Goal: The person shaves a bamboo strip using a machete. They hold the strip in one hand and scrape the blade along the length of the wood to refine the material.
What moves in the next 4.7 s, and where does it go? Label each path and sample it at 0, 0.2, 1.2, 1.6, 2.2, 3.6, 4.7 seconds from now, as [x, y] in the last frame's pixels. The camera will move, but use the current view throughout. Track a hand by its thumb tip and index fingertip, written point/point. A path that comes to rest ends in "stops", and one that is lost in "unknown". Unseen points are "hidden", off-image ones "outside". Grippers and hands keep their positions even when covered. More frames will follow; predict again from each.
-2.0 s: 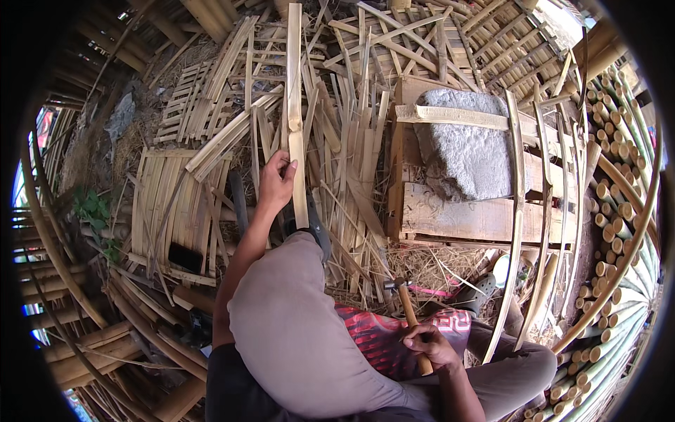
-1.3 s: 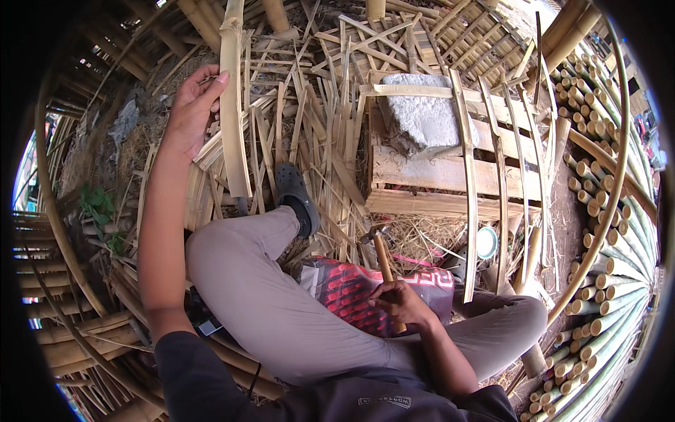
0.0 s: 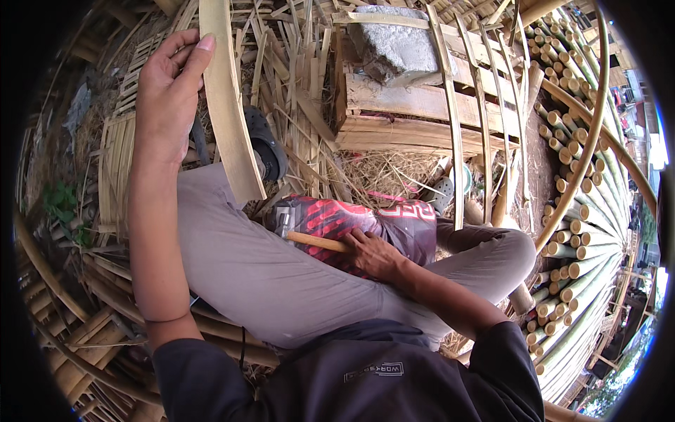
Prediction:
long pale bamboo strip: [219, 58] [214, 60] [251, 30] [263, 22] [296, 20] [384, 39] [367, 8]
hammer with wooden handle: [314, 241] [313, 242] [336, 248] stops
machete with black handle: [199, 139] [199, 139] [199, 139] [199, 139] [199, 139] [211, 160] [206, 52]
left hand: [211, 37]/[214, 37] [205, 41]/[209, 42] [245, 65]/[244, 70] [252, 71]/[254, 71] [294, 79]/[291, 77] [225, 186]/[232, 187] [206, 91]/[186, 102]
right hand: [350, 262]/[338, 255] [349, 264]/[335, 256] [363, 96]/[361, 89] [366, 90]/[369, 80] [298, 186]/[289, 160] [383, 165]/[379, 147] [357, 191]/[339, 167]

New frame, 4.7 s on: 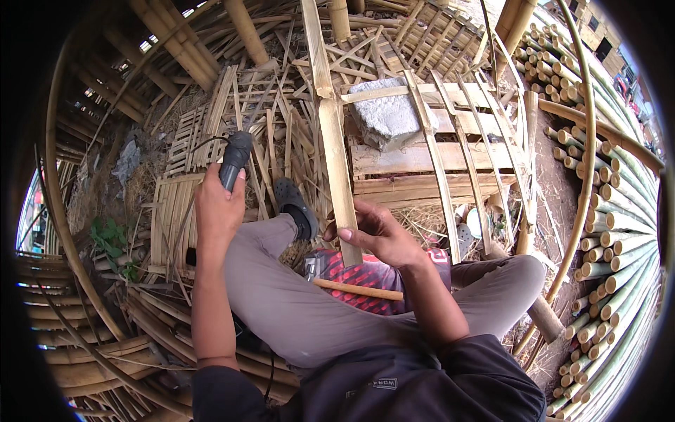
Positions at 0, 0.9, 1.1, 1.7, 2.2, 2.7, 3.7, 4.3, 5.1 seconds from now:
long pale bamboo strip: [328, 105] [413, 87] [411, 93] [382, 103] [378, 107] [355, 99] [265, 111] [345, 135] [390, 159]
machete with black handle: [238, 145] [370, 118] [368, 121] [370, 116] [369, 117] [373, 120] [374, 105] [349, 102] [322, 176]
left hand: [241, 171]/[228, 177] [355, 183]/[348, 165] [360, 188]/[349, 159] [379, 199]/[361, 166] [371, 156]/[369, 162] [346, 145]/[352, 149] [282, 172]/[285, 186] [357, 226]/[352, 210] [361, 252]/[364, 229]
right hand: [340, 233]/[329, 218] [389, 196]/[385, 171] [380, 183]/[377, 161] [371, 169]/[364, 158] [367, 177]/[368, 164] [372, 166]/[378, 169] [389, 153]/[393, 168] [397, 210]/[406, 194] [391, 238]/[401, 211]

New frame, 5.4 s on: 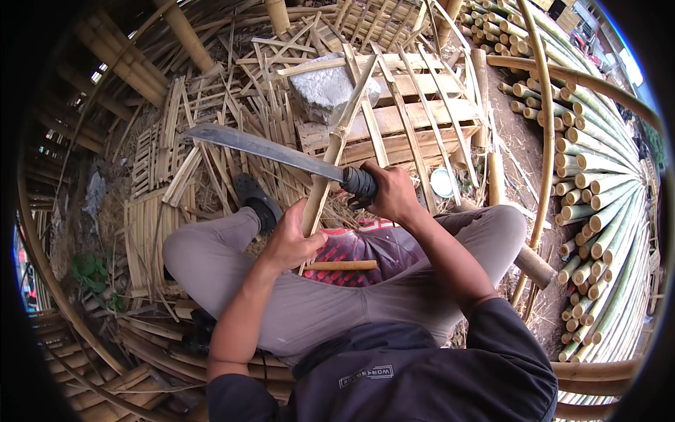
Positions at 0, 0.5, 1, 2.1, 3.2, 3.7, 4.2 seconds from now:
long pale bamboo strip: [339, 135] [346, 141] [342, 140] [333, 126] [372, 119] [353, 129] [350, 137]
machete with black handle: [283, 154] [309, 123] [313, 118] [301, 139] [304, 108] [336, 77] [329, 90]
left hand: [324, 234]/[325, 206] [326, 249]/[327, 219] [326, 244]/[322, 217] [314, 243]/[310, 217] [334, 238]/[317, 193] [311, 218]/[318, 188] [327, 220]/[321, 203]
right hand: [361, 199]/[362, 170] [373, 184]/[386, 156] [375, 181]/[392, 158] [378, 185]/[389, 164] [377, 188]/[406, 156] [389, 171]/[401, 156] [389, 169]/[396, 151]

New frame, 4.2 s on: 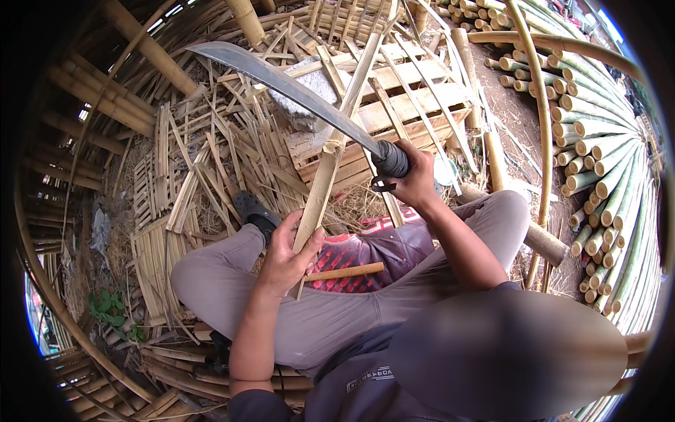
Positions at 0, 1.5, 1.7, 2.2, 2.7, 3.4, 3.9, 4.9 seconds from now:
long pale bamboo strip: [335, 145] [353, 167] [350, 163] [356, 162] [393, 180] [427, 187] [322, 156] [357, 142]
machete with black handle: [308, 99] [360, 80] [316, 118] [319, 123] [424, 57] [420, 96] [591, 138] [567, 79]
left hand: [324, 234]/[316, 217] [335, 250]/[323, 240] [330, 251]/[319, 241] [322, 261]/[318, 251] [335, 293]/[338, 274] [354, 305]/[353, 299] [310, 269]/[306, 267] [330, 239]/[323, 238]
right hand: [382, 170]/[386, 151] [420, 146]/[421, 125] [407, 164]/[410, 140] [419, 154]/[425, 133] [486, 139]/[491, 125] [495, 156]/[497, 148] [575, 151]/[567, 155] [530, 155]/[537, 155]

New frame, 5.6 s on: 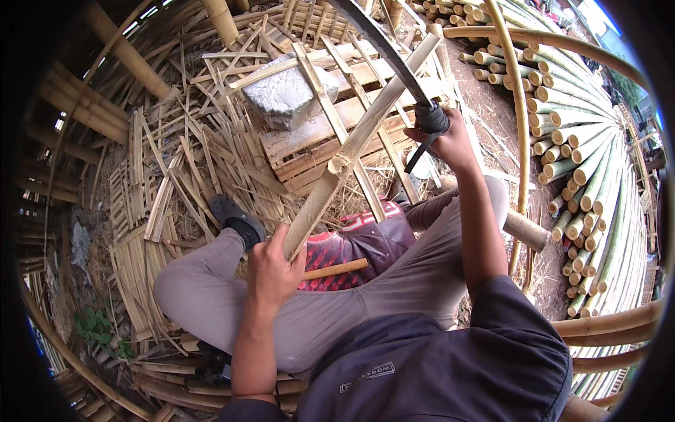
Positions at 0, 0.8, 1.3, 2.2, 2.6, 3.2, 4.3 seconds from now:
long pale bamboo strip: [342, 164] [338, 160] [328, 159] [338, 173] [341, 171] [347, 171] [336, 173]
machete with black handle: [390, 55] [401, 67] [365, 80] [425, 88] [361, 91] [358, 95] [332, 117]
left hand: [303, 242]/[292, 238] [293, 239]/[284, 232] [304, 238]/[295, 240] [301, 249]/[291, 250] [302, 245]/[293, 249] [310, 244]/[302, 246] [306, 242]/[305, 243]
right hand: [408, 132]/[419, 127] [414, 157]/[420, 149] [402, 179]/[406, 166] [430, 188]/[420, 172] [414, 202]/[402, 185] [408, 202]/[393, 183] [392, 223]/[388, 216]

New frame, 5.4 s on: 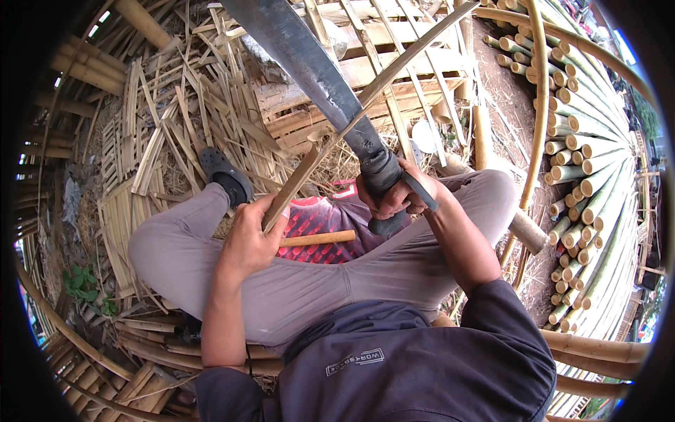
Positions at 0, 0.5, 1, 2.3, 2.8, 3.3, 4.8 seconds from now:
long pale bamboo strip: [332, 139] [323, 132] [332, 141] [317, 134] [325, 117] [350, 131] [360, 128]
machete with black handle: [322, 82] [300, 99] [323, 79] [275, 135] [393, 55] [387, 61] [433, 39]
left hand: [288, 209]/[287, 206] [286, 206]/[283, 205] [295, 216]/[291, 219] [290, 203]/[285, 204] [298, 202]/[281, 200] [308, 208]/[292, 204] [333, 220]/[327, 212]
right hand: [385, 212]/[374, 198] [370, 182]/[373, 168] [387, 203]/[378, 191] [361, 185]/[358, 165] [366, 140]/[375, 146] [355, 151]/[366, 152] [365, 149]/[380, 136]

